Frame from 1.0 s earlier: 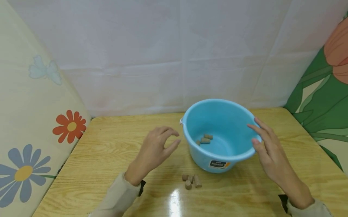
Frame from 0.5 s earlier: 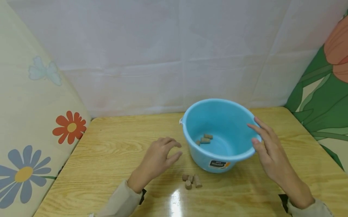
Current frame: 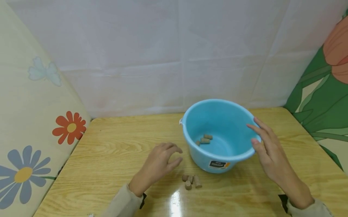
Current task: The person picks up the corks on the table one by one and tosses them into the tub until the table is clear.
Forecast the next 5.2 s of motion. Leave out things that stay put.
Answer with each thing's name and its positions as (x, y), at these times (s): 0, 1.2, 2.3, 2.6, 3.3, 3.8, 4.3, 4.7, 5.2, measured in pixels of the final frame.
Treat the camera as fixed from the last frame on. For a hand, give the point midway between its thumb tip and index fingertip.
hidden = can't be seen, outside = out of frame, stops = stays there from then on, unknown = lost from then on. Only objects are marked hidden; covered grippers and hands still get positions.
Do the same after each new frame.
brown cork: (188, 178) (188, 178) (188, 178) (187, 177) (186, 172) (184, 166) (180, 160) (178, 154) (175, 144)
left hand: (184, 158) (187, 171) (188, 181) (186, 179) (184, 174) (183, 169) (179, 163) (175, 156) (172, 146)

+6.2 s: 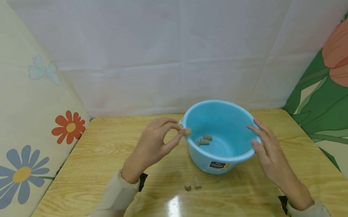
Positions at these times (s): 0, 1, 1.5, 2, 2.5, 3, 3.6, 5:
brown cork: (185, 131) (195, 137) (208, 149) stops
left hand: (182, 134) (197, 136) (196, 136) (191, 135) (184, 137) (183, 146) (186, 160) (191, 185)

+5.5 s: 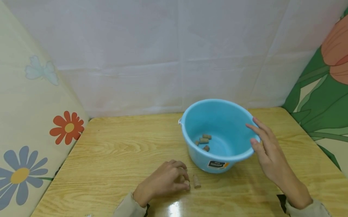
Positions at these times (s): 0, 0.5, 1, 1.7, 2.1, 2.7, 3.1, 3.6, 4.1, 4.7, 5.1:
brown cork: (187, 185) (188, 180) (186, 173) (182, 160) (179, 152) (173, 136) (177, 131) (187, 132) (194, 132) (199, 137) hidden
left hand: (191, 188) (190, 182) (187, 174) (184, 163) (180, 154) (173, 138) (176, 133) (189, 133) (197, 133) (202, 139) (202, 139)

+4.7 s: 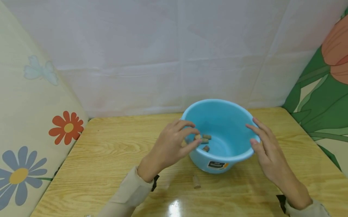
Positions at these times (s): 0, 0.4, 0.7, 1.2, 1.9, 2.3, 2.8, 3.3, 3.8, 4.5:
left hand: (202, 140) (202, 140) (201, 140) (192, 138) (185, 141) (184, 147) (189, 157) (192, 165) (197, 173) (198, 184)

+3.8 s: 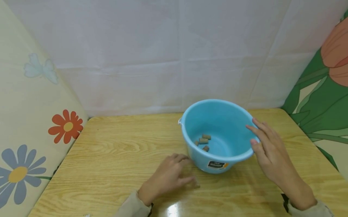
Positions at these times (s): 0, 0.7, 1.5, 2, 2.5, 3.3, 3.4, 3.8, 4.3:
brown cork: (196, 183) (196, 182) (193, 177) (185, 161) (175, 144) (189, 134) (191, 133) hidden hidden
left hand: (196, 173) (197, 184) (194, 179) (185, 164) (174, 147) (188, 136) (190, 136) stops

